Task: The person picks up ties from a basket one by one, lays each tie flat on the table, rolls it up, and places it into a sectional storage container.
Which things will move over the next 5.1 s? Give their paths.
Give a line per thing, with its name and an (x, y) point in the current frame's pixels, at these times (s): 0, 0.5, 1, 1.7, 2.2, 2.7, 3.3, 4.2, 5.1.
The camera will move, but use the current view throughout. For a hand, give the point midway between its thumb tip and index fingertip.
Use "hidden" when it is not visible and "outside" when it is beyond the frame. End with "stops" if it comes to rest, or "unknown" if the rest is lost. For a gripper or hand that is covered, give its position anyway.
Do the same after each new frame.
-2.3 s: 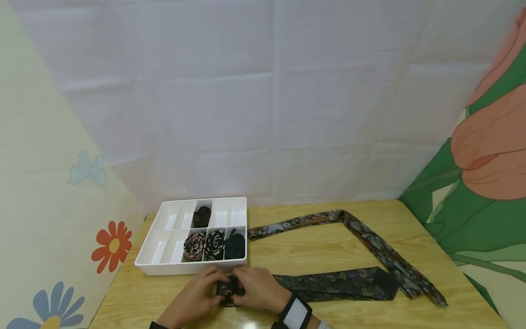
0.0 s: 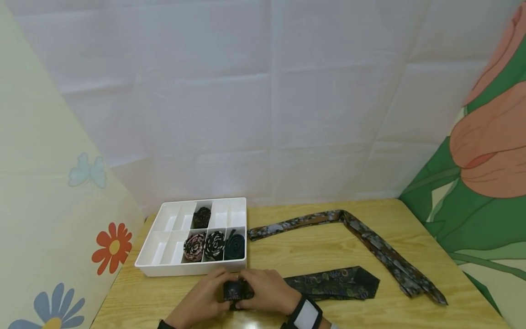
dark green floral tie: (306, 285) (306, 284) (305, 284) (303, 285) (304, 284) (303, 283) (303, 282) (248, 296) (252, 295)
left hand: (247, 292) (246, 292) (248, 296) (250, 297) (253, 296) (255, 296) (257, 298) stops
right hand: (248, 296) (252, 297) (252, 301) (252, 299) (253, 297) (252, 297) (257, 299) (261, 301) (264, 299)

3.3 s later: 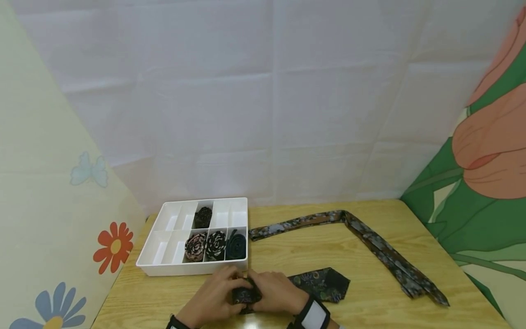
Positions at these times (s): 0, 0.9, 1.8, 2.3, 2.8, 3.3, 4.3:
dark green floral tie: (304, 282) (250, 296) (253, 295) (255, 294) stops

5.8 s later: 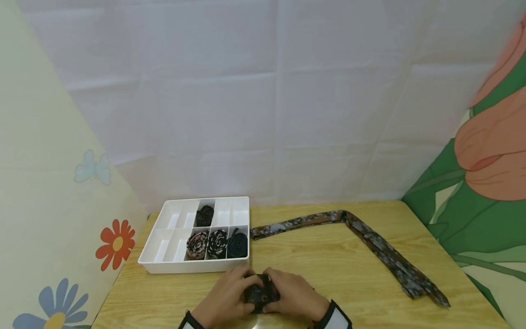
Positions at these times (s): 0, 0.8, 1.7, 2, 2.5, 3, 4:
left hand: (270, 297) (277, 293) (276, 294) (279, 291) (280, 293) (279, 294) (284, 294)

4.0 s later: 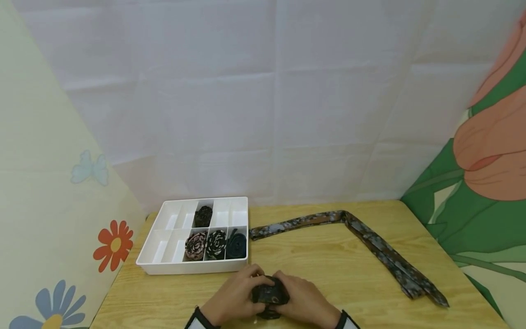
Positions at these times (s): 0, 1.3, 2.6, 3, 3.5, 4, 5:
dark green floral tie: (270, 294) (264, 282) (237, 238) (228, 218) (222, 206) stops
left hand: (283, 294) (276, 273) (249, 236) (238, 215) (229, 204) stops
right hand: (280, 297) (278, 280) (270, 242) (261, 240) (257, 243) stops

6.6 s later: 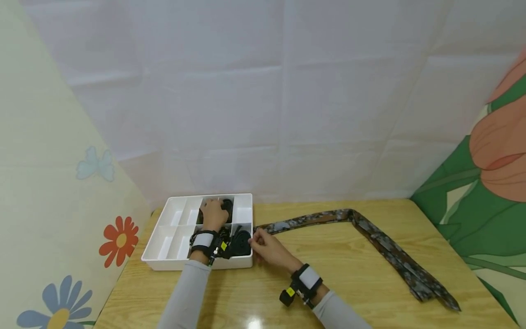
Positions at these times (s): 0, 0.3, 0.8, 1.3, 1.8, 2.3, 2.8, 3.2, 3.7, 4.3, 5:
brown and blue floral tie: (358, 218) (358, 219) (357, 219) (354, 226) (350, 232) (338, 244) (327, 259) (318, 270) (309, 273) (308, 280) (312, 280)
left hand: (234, 207) (234, 207) (250, 223) (276, 264) (271, 283) (242, 287) (221, 290) (207, 283) (195, 280) (191, 282) (200, 279)
right hand: (262, 244) (271, 237) (284, 241) (282, 261) (282, 273) (327, 255) (372, 265) (384, 274) (387, 277) (387, 277) (299, 295)

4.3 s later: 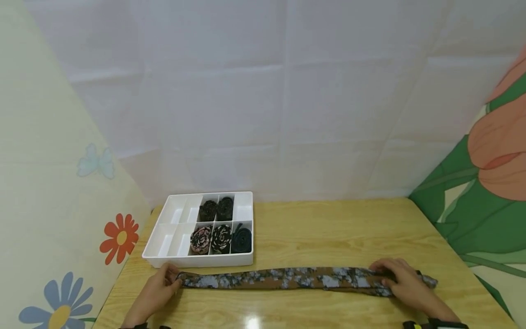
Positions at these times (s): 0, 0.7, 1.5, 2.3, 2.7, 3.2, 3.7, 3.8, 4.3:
brown and blue floral tie: (307, 278) (310, 277) (311, 277) (313, 278) (314, 278) (316, 278) stops
left hand: (191, 279) (200, 276) (217, 276) (225, 277) (233, 279) (232, 285) (236, 286) (235, 286) (242, 287)
right hand: (385, 275) (298, 292) (273, 290) (255, 292) (244, 294) (240, 288) (238, 283) (239, 284) (246, 287)

